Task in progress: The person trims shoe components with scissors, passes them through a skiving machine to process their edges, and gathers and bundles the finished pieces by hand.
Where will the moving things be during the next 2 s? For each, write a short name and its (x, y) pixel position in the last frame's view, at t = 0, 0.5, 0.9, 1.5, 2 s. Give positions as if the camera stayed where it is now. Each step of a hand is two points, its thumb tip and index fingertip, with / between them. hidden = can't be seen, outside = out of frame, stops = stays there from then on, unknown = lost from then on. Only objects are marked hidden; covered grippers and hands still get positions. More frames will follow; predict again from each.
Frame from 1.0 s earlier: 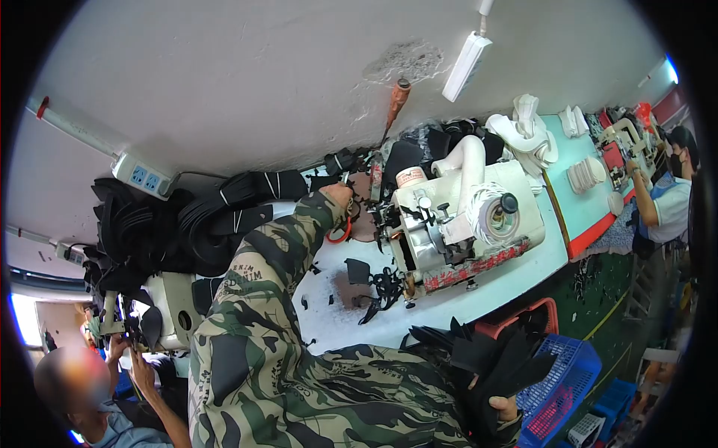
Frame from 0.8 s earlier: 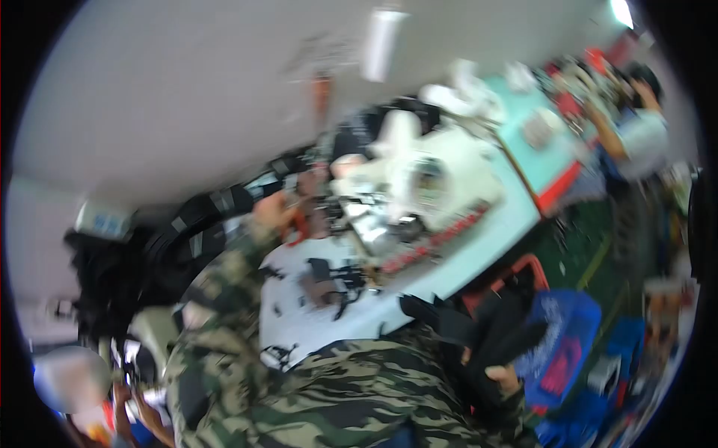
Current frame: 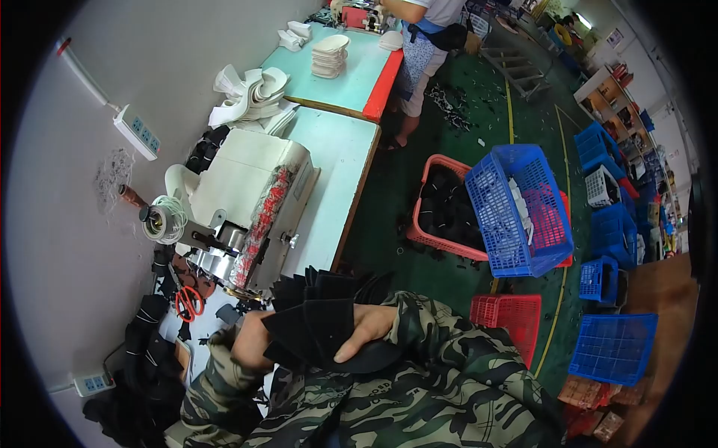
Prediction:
stack of black shoe pieces: (322, 319) (372, 259) (395, 241) (489, 180) (490, 182)
white elastic band: hidden (331, 289) (416, 247) (486, 197) (487, 197)
left hand: (297, 343)/(302, 324) (320, 258)/(336, 250) (459, 248)/(449, 226) (482, 197)/(470, 182) (501, 189)/(487, 166)
right hand: (344, 360)/(306, 333) (367, 293)/(352, 282) (399, 235)/(398, 235) (489, 173)/(479, 176) (488, 212)/(477, 209)

